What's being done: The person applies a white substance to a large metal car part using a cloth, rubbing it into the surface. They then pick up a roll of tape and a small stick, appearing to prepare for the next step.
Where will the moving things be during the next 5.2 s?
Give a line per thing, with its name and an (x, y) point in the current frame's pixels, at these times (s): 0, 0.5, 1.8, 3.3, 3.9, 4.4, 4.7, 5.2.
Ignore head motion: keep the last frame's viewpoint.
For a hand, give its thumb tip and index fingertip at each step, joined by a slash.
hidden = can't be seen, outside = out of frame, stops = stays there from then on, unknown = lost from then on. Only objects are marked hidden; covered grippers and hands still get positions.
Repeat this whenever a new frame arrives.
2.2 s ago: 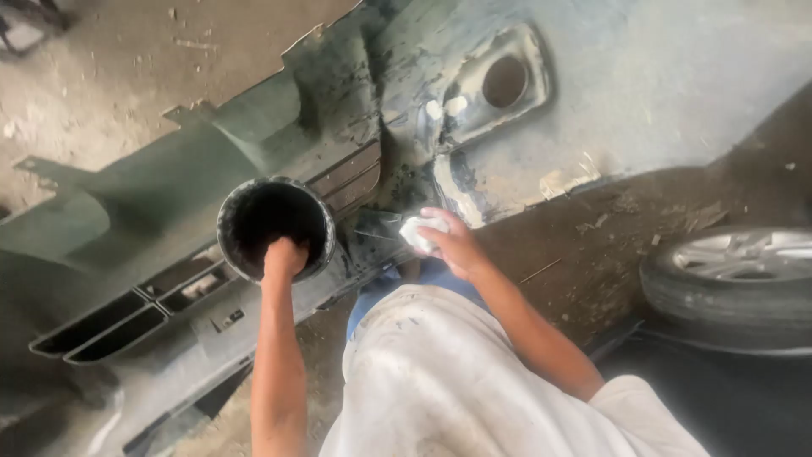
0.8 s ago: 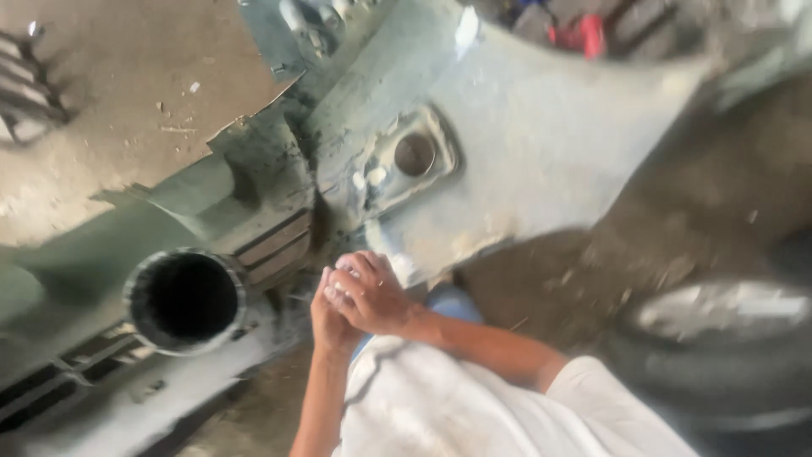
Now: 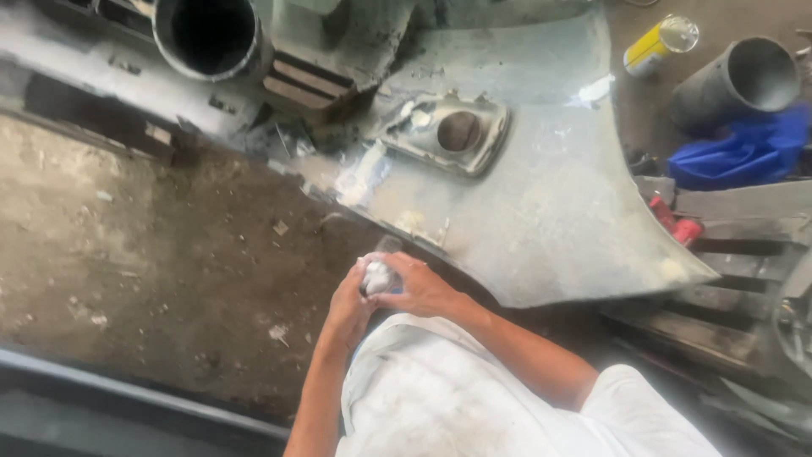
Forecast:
white lump of filler putty: (378, 277) (530, 349) (696, 120) outside outside outside outside outside
left hand: (357, 264)/(376, 259) (540, 346)/(537, 315) (727, 106)/(711, 104) outside outside outside outside outside
right hand: (374, 300)/(369, 260) (543, 388)/(532, 349) (744, 121)/(725, 105) outside outside outside outside (410, 24)/(408, 40)

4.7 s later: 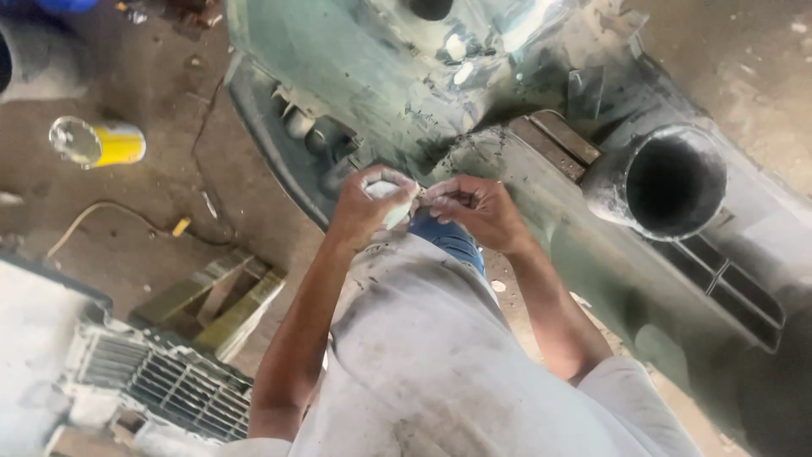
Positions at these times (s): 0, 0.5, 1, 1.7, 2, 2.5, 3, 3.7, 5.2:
white lump of filler putty: (387, 198) (381, 217) (333, 244) (327, 228) (331, 227) (348, 218) (347, 216) (363, 201) (361, 206)
left hand: (415, 195)/(414, 191) (398, 202)/(397, 202) (343, 227)/(347, 228) (339, 211)/(341, 213) (340, 209)/(343, 212) (363, 200)/(363, 203) (368, 200)/(365, 203) (381, 185)/(378, 190) (374, 192)/(372, 196)
right hand: (437, 204)/(430, 194) (461, 127)/(465, 116) (426, 84)/(432, 80) (425, 87)/(458, 54) (426, 81)/(472, 42) (426, 83)/(475, 40) (420, 81)/(460, 42) (423, 90)/(465, 51) (421, 93)/(457, 87)

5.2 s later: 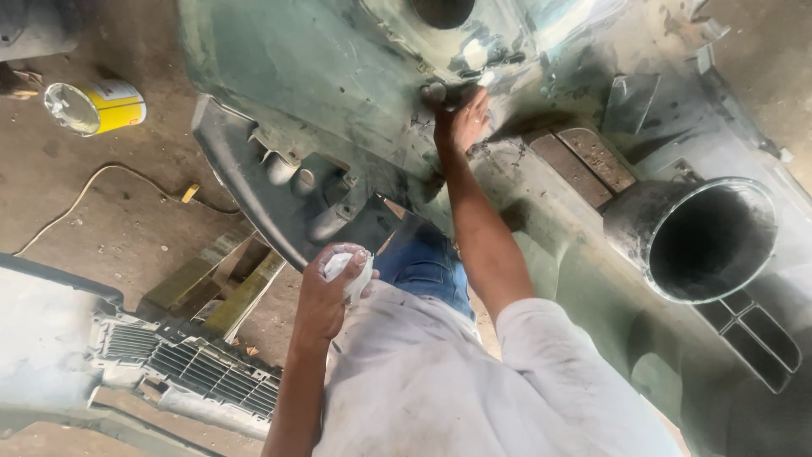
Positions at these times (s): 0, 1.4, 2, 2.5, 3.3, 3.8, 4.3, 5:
white lump of filler putty: (345, 269) (382, 257) (370, 256) (329, 259) (326, 256) (332, 259) (327, 259) (325, 261)
left hand: (359, 257)/(359, 254) (397, 246)/(396, 241) (386, 244)/(383, 239) (339, 243)/(341, 239) (338, 241)/(339, 236) (343, 245)/(346, 240) (338, 246)/(341, 240) (337, 247)/(340, 243)
right hand: (430, 100)/(472, 93) (658, 235)/(684, 211) (560, 178)/(589, 159) (381, 118)/(443, 96) (373, 117)/(437, 96) (372, 108)/(415, 91) (378, 112)/(429, 94) (376, 110)/(430, 81)

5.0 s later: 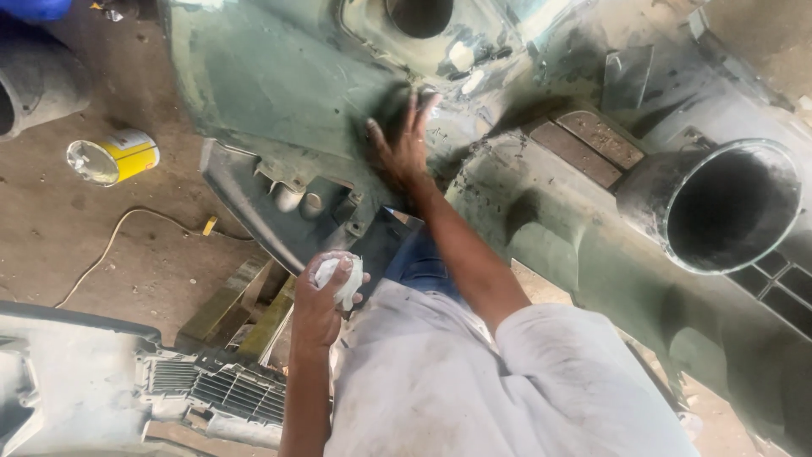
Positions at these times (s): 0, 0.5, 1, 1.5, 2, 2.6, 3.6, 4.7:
white lump of filler putty: (337, 275) (337, 277) (342, 281) (354, 287) (373, 289) (395, 273) (394, 278) (398, 283)
left hand: (347, 260)/(349, 256) (349, 261)/(352, 257) (353, 269)/(353, 262) (363, 275)/(364, 270) (384, 277)/(381, 273) (401, 256)/(401, 248) (370, 254)/(395, 244) (386, 262)/(396, 257)
right hand: (368, 120)/(416, 83) (371, 125)/(412, 90) (378, 132)/(408, 92) (388, 139)/(406, 97) (409, 149)/(416, 109) (410, 204)/(410, 173) (398, 290)/(398, 231) (433, 282)/(415, 267)

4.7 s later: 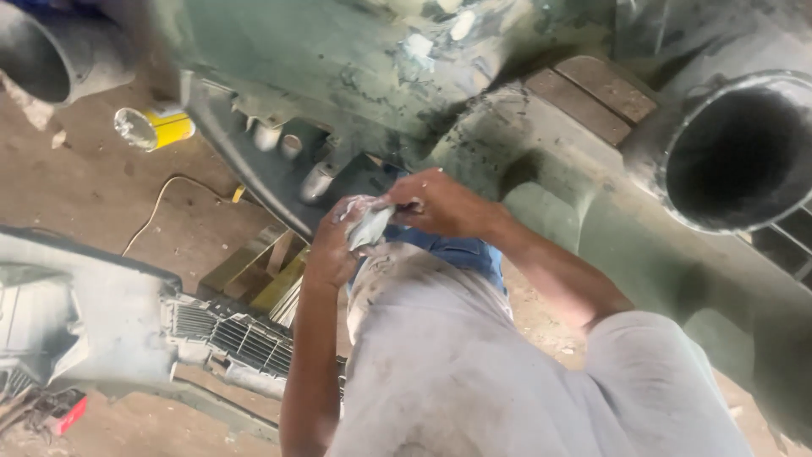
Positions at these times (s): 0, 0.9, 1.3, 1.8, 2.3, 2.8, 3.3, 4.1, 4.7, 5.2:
white lump of filler putty: (368, 226) (369, 227) (354, 223) (353, 235) (311, 201) (275, 168) (261, 167) (260, 176) (256, 185) (261, 179)
left hand: (355, 202)/(368, 200) (403, 241)/(389, 218) (380, 232)/(358, 202) (380, 239)/(381, 225) (335, 205)/(337, 194) (290, 171)/(295, 141) (277, 162)/(279, 139) (274, 172)/(273, 156) (269, 181)/(268, 163) (275, 176)/(273, 158)
right hand: (395, 220)/(377, 204) (388, 234)/(371, 228) (382, 227)/(367, 214) (382, 238)/(347, 226) (330, 223)/(318, 202) (310, 196)/(315, 157) (464, 98)/(459, 90) (441, 91)/(453, 82) (436, 84)/(441, 84) (422, 85)/(423, 87)

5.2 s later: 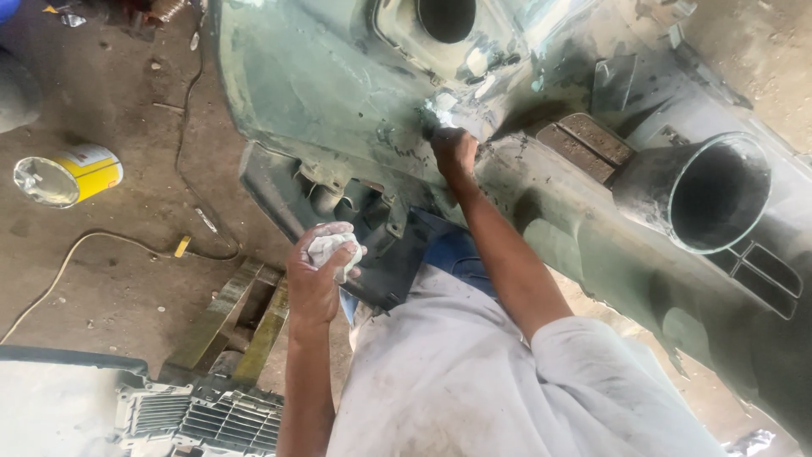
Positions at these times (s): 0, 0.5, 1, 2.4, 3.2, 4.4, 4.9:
white lump of filler putty: (334, 251) (338, 250) (342, 248) (366, 243) (365, 245) (363, 245) (371, 244)
left hand: (351, 246)/(344, 227) (356, 244)/(350, 227) (358, 242)/(351, 224) (384, 240)/(378, 222) (383, 243)/(375, 223) (383, 247)/(375, 228) (389, 244)/(381, 227)
right hand: (436, 136)/(436, 138) (436, 134)/(434, 136) (432, 144)/(438, 132) (404, 164)/(424, 134) (402, 158)/(418, 129) (407, 157)/(433, 128) (406, 170)/(422, 141)

